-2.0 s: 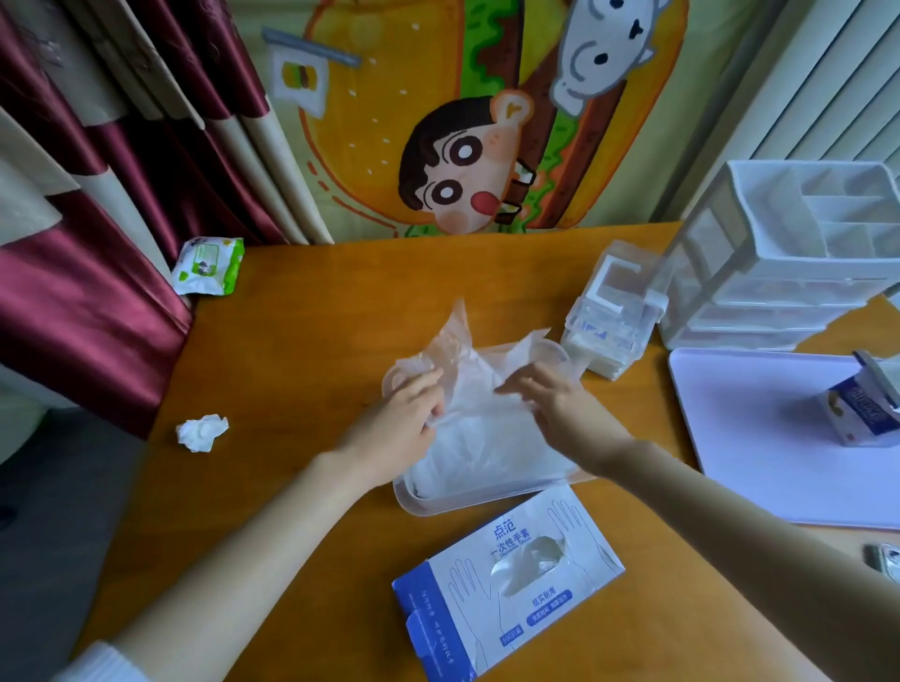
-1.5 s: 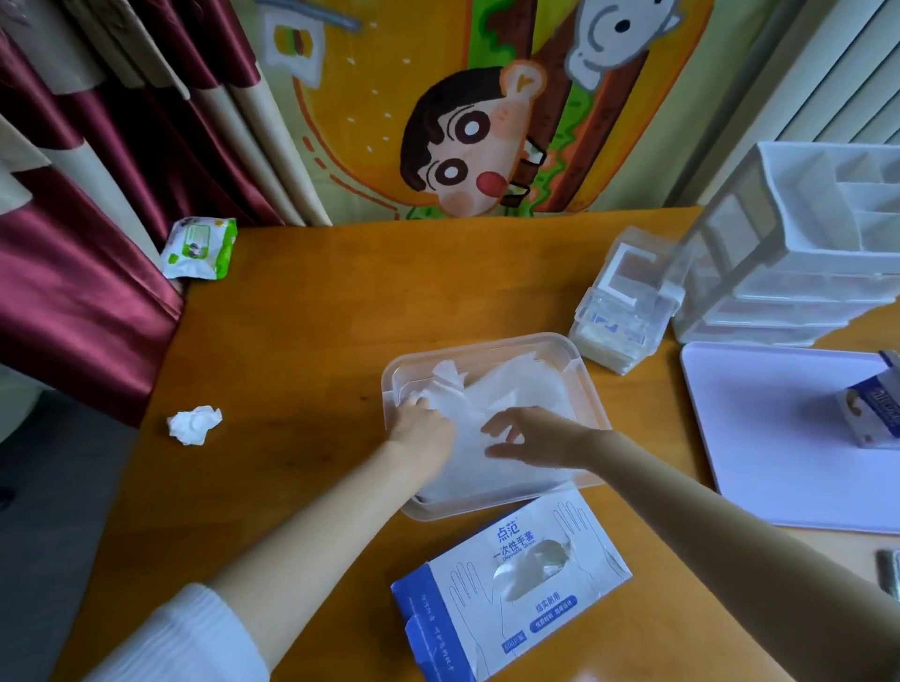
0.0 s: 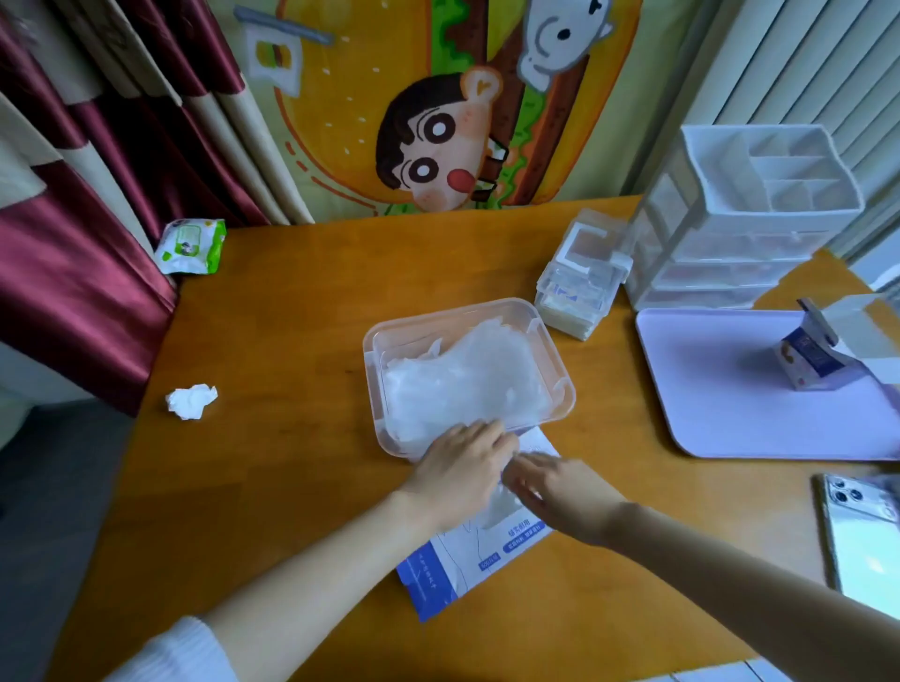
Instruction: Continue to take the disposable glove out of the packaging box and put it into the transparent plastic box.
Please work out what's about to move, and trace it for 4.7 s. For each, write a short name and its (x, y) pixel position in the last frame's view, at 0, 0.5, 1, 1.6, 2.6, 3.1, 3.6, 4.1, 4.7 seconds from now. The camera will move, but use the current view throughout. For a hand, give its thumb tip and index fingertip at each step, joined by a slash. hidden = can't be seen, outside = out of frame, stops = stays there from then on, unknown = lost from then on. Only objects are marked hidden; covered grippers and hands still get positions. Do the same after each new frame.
blue and white glove packaging box: (478, 537) (488, 515) (484, 514) (491, 518) (489, 528) stops
clear disposable glove: hidden (485, 511) (494, 511) (517, 477) (519, 467) (503, 418) (488, 391) (485, 297) (464, 373)
left hand: (492, 466)/(514, 451) (477, 562)/(473, 474) (474, 563)/(475, 477) (473, 564)/(474, 479) (484, 404)/(488, 410) (465, 369)/(453, 357) (460, 328)/(468, 325) (444, 273)/(441, 280) (411, 402)/(415, 404)
right hand: (510, 478)/(507, 482) (501, 502)/(507, 508) (510, 481)/(508, 481) (539, 430)/(537, 440) (504, 431)/(504, 403) (513, 387)/(524, 397) (492, 353)/(502, 362) (521, 273)/(514, 263) (482, 392)/(466, 387)

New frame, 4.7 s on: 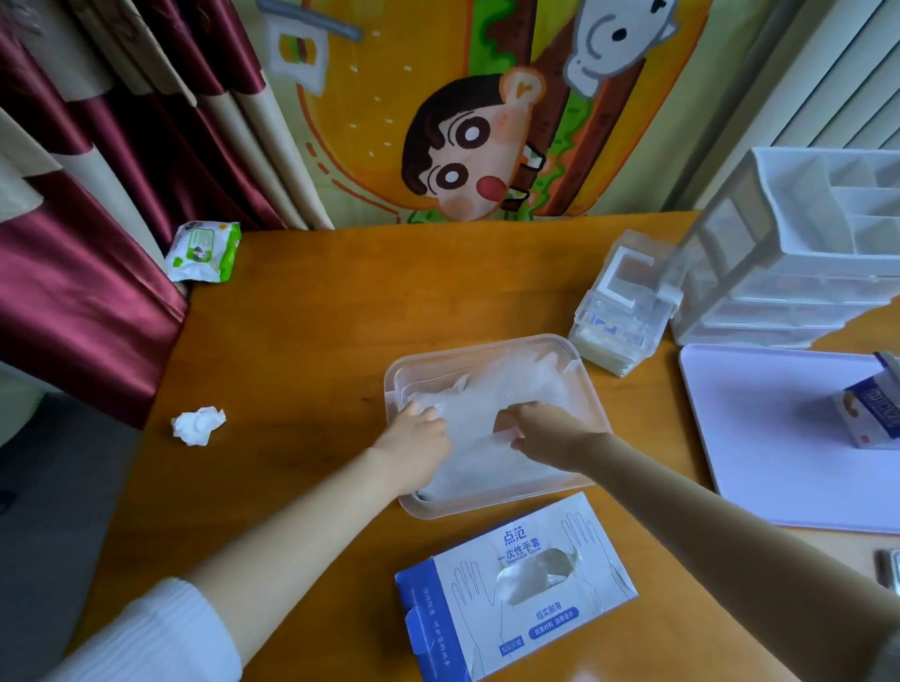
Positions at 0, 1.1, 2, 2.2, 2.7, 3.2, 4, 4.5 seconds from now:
blue and white glove packaging box: (515, 588) (515, 588) (515, 588) (510, 577) (509, 568) (507, 571) (504, 573) (512, 573)
clear disposable glove: hidden hidden hidden hidden (510, 567) (545, 560) (533, 568) (585, 487)
left hand: (434, 447)/(437, 446) (443, 469)/(461, 415) (495, 581)/(521, 556) (509, 607)/(509, 544) (512, 623)/(513, 543) (511, 625)/(513, 539) stops
right hand: (510, 437)/(492, 428) (520, 455)/(489, 394) (554, 555)/(538, 553) (548, 562)/(524, 561) (521, 565)/(523, 567) (571, 534)/(569, 513) (558, 539)/(547, 543) (673, 439)/(665, 459)

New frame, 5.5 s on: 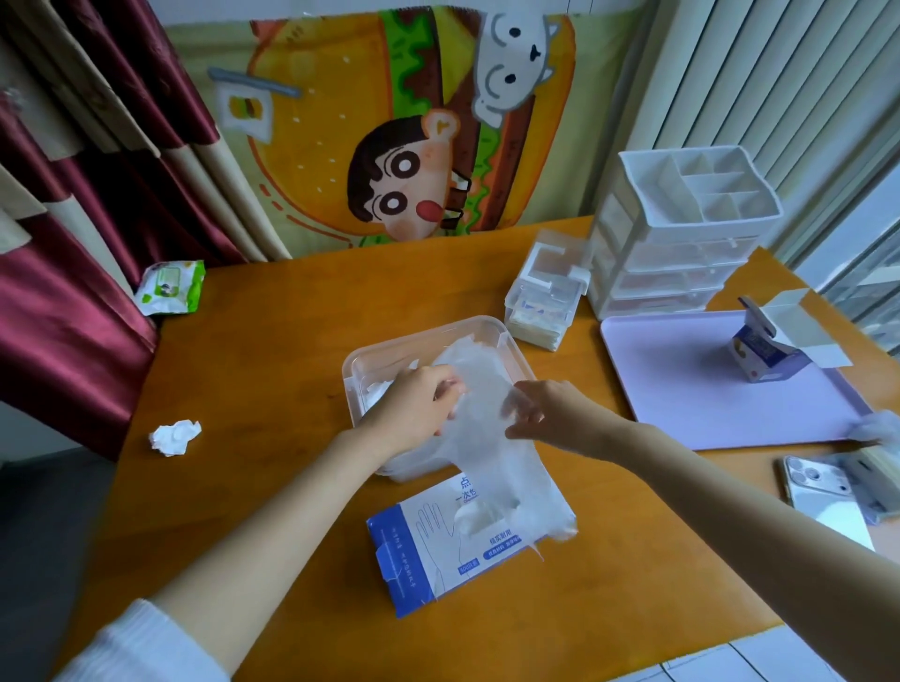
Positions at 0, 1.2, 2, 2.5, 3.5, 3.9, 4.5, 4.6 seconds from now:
clear disposable glove: (492, 443) (433, 389) (436, 405) (437, 400) hidden hidden hidden hidden
clear disposable glove: hidden hidden hidden hidden hidden (464, 513) (485, 502) (477, 512)
left hand: (457, 383)/(466, 388) (374, 404)/(397, 391) (397, 446)/(400, 406) (393, 436)/(400, 403) (457, 549)/(458, 481) stops
right hand: (504, 434)/(501, 414) (450, 424)/(436, 398) (474, 430)/(448, 378) (452, 405)/(450, 385) (496, 505)/(467, 495) (475, 512)/(485, 520) (499, 476)/(499, 470) (477, 493)/(487, 469)

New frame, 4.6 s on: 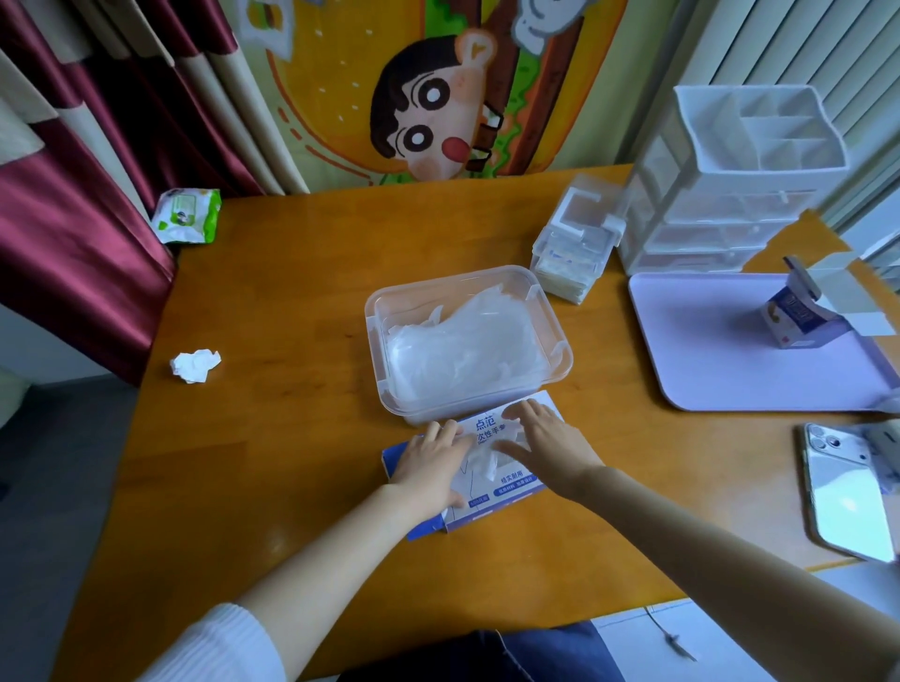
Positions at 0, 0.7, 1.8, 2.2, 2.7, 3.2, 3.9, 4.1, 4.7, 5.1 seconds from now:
clear disposable glove: (492, 456) (521, 364) (489, 359) (481, 346) (471, 321) (450, 269) (458, 340) (460, 349) (460, 356) hidden
left hand: (473, 493)/(481, 426) (469, 488)/(476, 434) (468, 304)/(460, 322) (426, 294)/(422, 251) (440, 278)/(428, 294) (405, 292)/(410, 293) (414, 331)/(431, 336) (440, 368)/(438, 336) (422, 400)/(429, 348) (452, 334)/(455, 297)
right hand: (494, 437)/(505, 416) (566, 314)/(561, 322) (503, 406)/(507, 324) (505, 302)/(504, 315) (502, 320)/(496, 312) (525, 275)/(499, 269) (476, 327)/(451, 325) (470, 338)/(454, 333) (486, 365)/(472, 324) (483, 315)/(476, 300)

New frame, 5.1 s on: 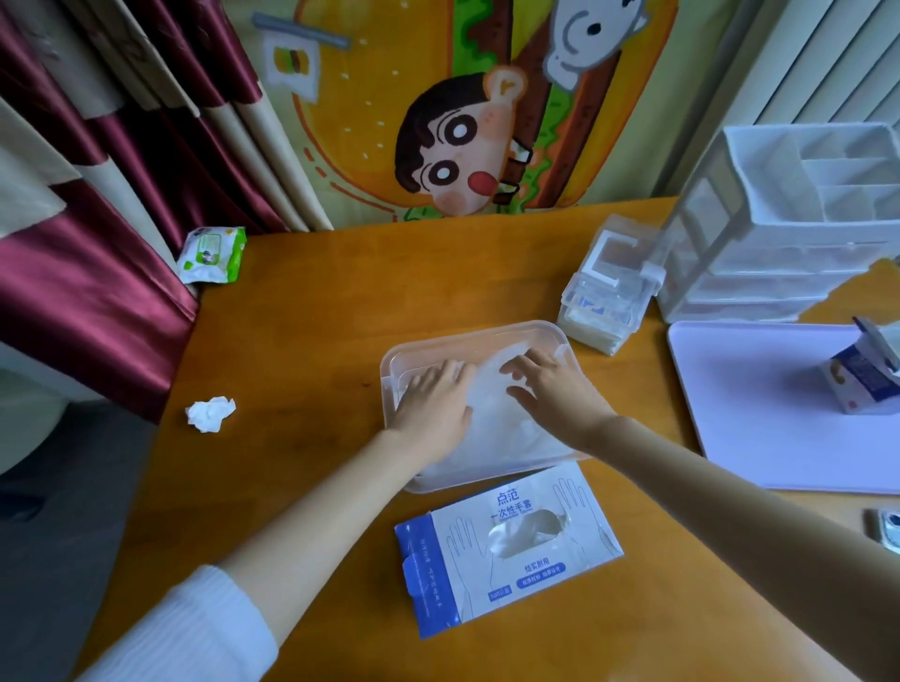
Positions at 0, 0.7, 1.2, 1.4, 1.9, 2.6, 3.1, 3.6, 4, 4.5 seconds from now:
clear disposable glove: hidden hidden (502, 541) (505, 533) (501, 534) (518, 528) (533, 506) (550, 458) (530, 508) (533, 486)
left hand: (471, 400)/(476, 358) (490, 574)/(493, 502) (493, 575)/(493, 503) (492, 576)/(494, 501) (491, 577)/(496, 505) (489, 572)/(494, 501) (490, 574)/(487, 503) (511, 465)/(498, 475) (530, 455)/(539, 426) (471, 407)/(477, 438)
right hand: (507, 380)/(499, 361) (526, 544)/(501, 528) (510, 529)/(533, 546) (542, 532)/(524, 509) (512, 530)/(529, 537) (535, 530)/(535, 495) (569, 457)/(565, 476) (582, 411)/(595, 440) (529, 457)/(535, 445) (564, 416)/(553, 428)

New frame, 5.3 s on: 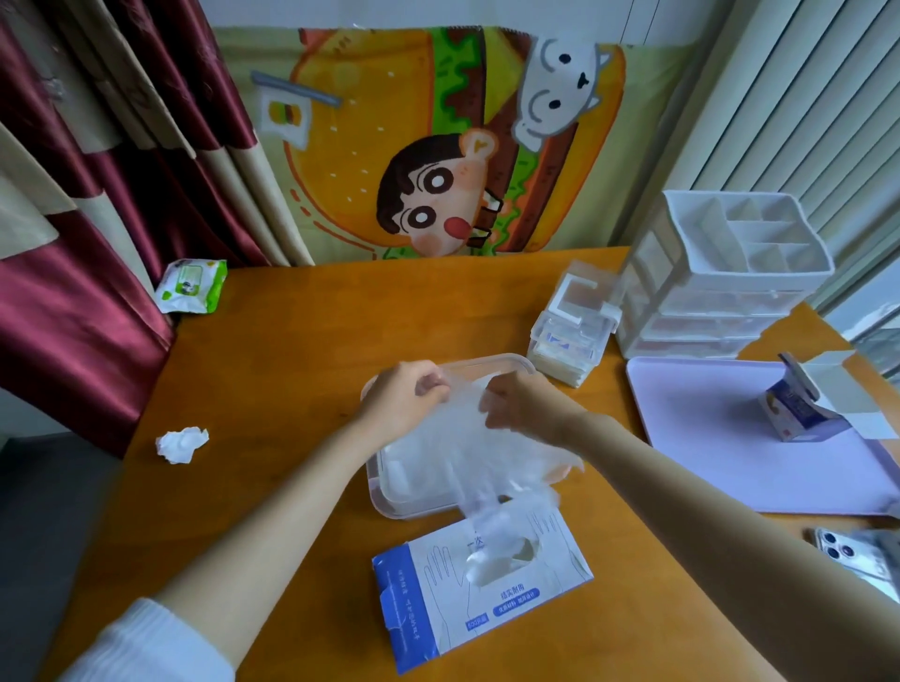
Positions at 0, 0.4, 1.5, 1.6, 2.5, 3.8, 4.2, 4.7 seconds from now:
clear disposable glove: (489, 450) (478, 310) (458, 417) (459, 428) (457, 444) hidden hidden hidden
left hand: (447, 386)/(450, 389) (432, 306)/(429, 315) (421, 428)/(437, 418) (429, 455)/(436, 422) (408, 480)/(435, 431) (483, 615)/(474, 531) stops
right hand: (488, 420)/(483, 411) (530, 304)/(517, 302) (450, 436)/(444, 430) (453, 451)/(442, 429) (493, 461)/(469, 414) (486, 566)/(507, 575) (496, 553)/(485, 551) (507, 541)/(508, 534)

